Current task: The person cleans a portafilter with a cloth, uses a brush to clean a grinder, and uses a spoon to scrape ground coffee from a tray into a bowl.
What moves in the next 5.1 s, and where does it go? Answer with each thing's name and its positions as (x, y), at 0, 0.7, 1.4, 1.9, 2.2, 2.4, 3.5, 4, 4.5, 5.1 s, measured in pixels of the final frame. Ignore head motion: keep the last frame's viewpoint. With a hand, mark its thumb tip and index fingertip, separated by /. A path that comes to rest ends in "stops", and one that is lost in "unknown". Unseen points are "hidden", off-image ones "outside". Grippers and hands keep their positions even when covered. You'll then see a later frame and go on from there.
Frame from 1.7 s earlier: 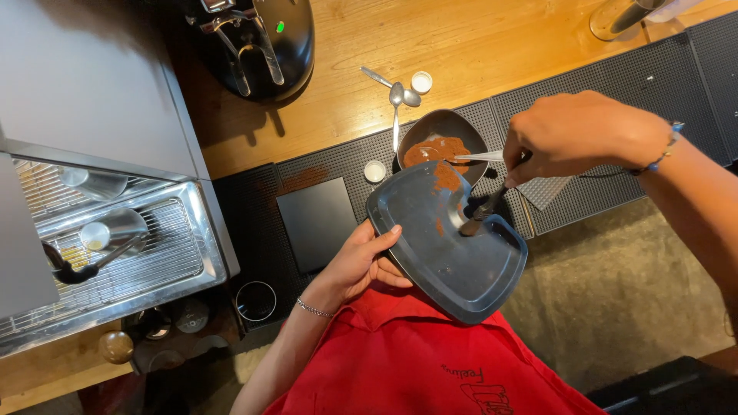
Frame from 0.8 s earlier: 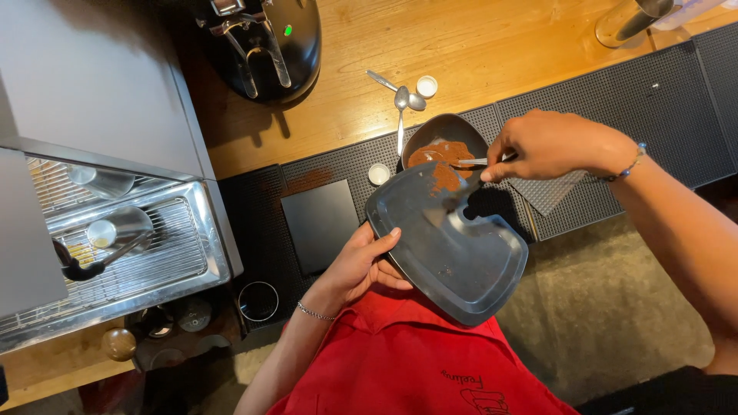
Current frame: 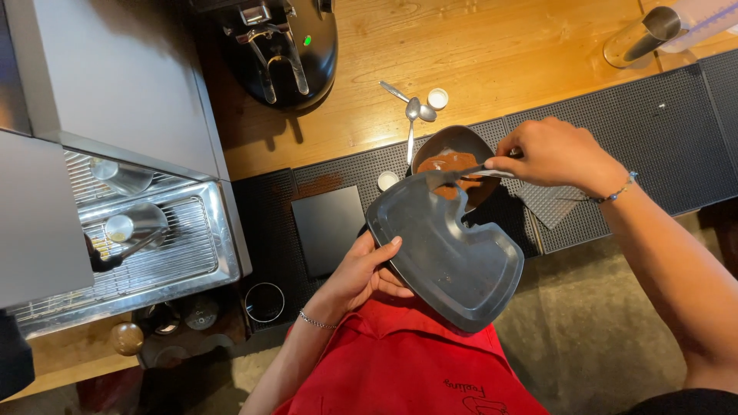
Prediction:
black plastic grinder tray: (443, 252) (437, 245) (432, 239) (428, 238) (432, 239) (431, 243) (391, 194) (388, 198) (388, 200) (369, 187)
black cleaning brush: (464, 174) (460, 173) (465, 171) (460, 206) (450, 191) (464, 176) (465, 231) (481, 209) (444, 198) (454, 250)
left hand: (399, 241)/(405, 231) (400, 238)/(403, 228) (398, 235)/(401, 223) (397, 238)/(399, 222) (399, 239)/(400, 224) (398, 239)/(400, 228) (371, 231)/(365, 213) (370, 235)/(359, 215) (374, 240)/(364, 217) (360, 235)/(343, 206)
right hand: (487, 164)/(497, 166) (484, 164)/(498, 167) (495, 164)/(511, 171) (482, 198)/(492, 193) (484, 180)/(503, 191) (489, 168)/(505, 170) (499, 234)/(515, 245) (521, 216)/(541, 234) (485, 212)/(493, 223) (484, 254)/(505, 272)

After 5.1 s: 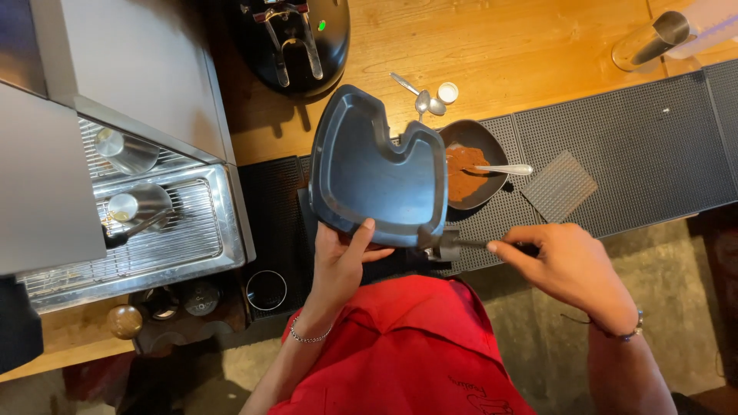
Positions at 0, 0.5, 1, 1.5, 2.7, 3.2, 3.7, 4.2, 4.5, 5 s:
black plastic grinder tray: (378, 175) (329, 207) (302, 135) (301, 134) (313, 130) (311, 116) (309, 129) stops
black cleaning brush: (461, 242) (501, 184) (372, 104) (355, 124) (346, 121) (344, 103) (464, 51) (421, 33) (347, 81) (578, 60)
small white cap: (447, 92) (447, 92) (447, 92) (447, 92) (447, 92) (447, 92) (446, 88) (418, 80) (342, 121) (345, 124)
small white cap: hidden hidden hidden hidden hidden hidden (400, 172) (353, 137) (295, 119) (292, 120)
left hand: (369, 224)/(352, 194) (313, 239)/(300, 217) (293, 153)/(262, 166) (273, 154)/(248, 170) (278, 138)/(266, 146) (277, 132)/(255, 137) (401, 183)/(395, 158) (358, 147)/(342, 120) (303, 131)/(283, 110) (431, 153)/(412, 139)
right hand: (492, 246)/(512, 264) (543, 217)/(538, 229) (352, 162)/(365, 132) (359, 163)/(366, 146) (352, 160)/(360, 140) (354, 152)/(357, 131) (453, 107)/(458, 92) (416, 93)/(423, 65) (344, 134)/(348, 110) (527, 114)/(534, 101)

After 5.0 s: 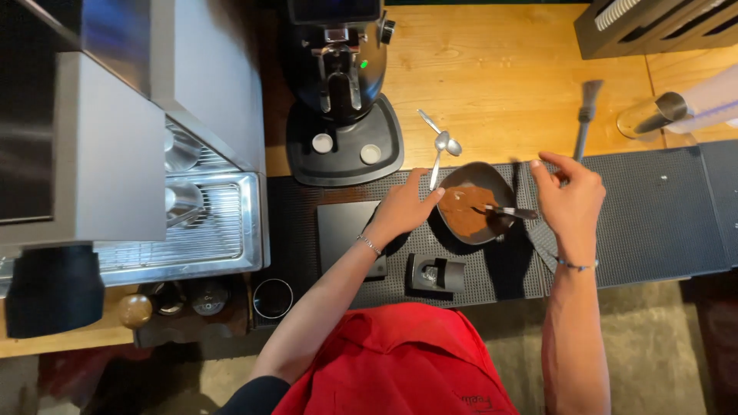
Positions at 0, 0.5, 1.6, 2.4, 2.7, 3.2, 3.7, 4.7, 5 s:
black cleaning brush: (583, 124) (568, 229) (398, 131) (397, 130) (393, 131) (389, 124) (434, 225) (365, 260) (378, 279)
dark bowl of ground coffee with spoon: (475, 203) (417, 175) (349, 143) (348, 145) (345, 146) (345, 148) (332, 163) stops
left hand: (444, 190)/(427, 175) (381, 182)/(375, 166) (286, 144)/(293, 145) (303, 127)/(299, 142) (309, 133)/(308, 143) (306, 133)/(301, 140) (362, 272)/(364, 264) (341, 350)/(348, 357) (293, 328)/(269, 310)
right hand: (535, 166)/(542, 156) (525, 248)/(527, 238) (383, 153)/(376, 165) (381, 158)/(375, 165) (383, 145)/(376, 168) (387, 141)/(382, 163) (426, 255)/(420, 225) (396, 286)/(381, 267) (411, 305)/(397, 286)

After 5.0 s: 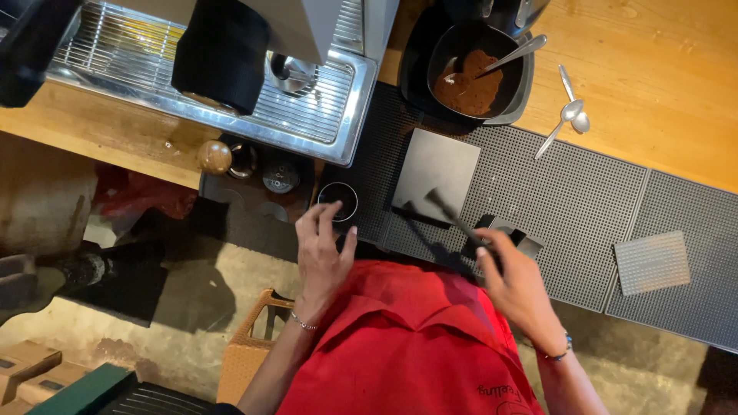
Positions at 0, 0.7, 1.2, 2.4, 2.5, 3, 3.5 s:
black cleaning brush: (457, 219) (516, 227) (447, 138) (292, 215) (258, 219) (303, 224) (338, 269)
black portafilter stand: (507, 242) (508, 245) (439, 158) (395, 159) stops
black dosing cup with silver rim: (338, 202) (355, 205) (359, 197) (301, 183) stops
round black coffee distributor: (279, 176) (279, 176) (279, 176) (254, 199) (248, 198) (256, 194) (322, 201)
left hand: (352, 231)/(339, 203) (371, 225)/(346, 181) (372, 219)/(353, 181) (233, 181)/(264, 206) (233, 181)/(256, 208) (255, 198)/(263, 185) (320, 223)/(326, 185)
right hand: (482, 257)/(473, 233) (496, 265)/(525, 231) (433, 181)/(457, 137) (302, 241)/(307, 229) (270, 246)/(274, 231) (304, 249)/(312, 239) (330, 289)/(338, 283)

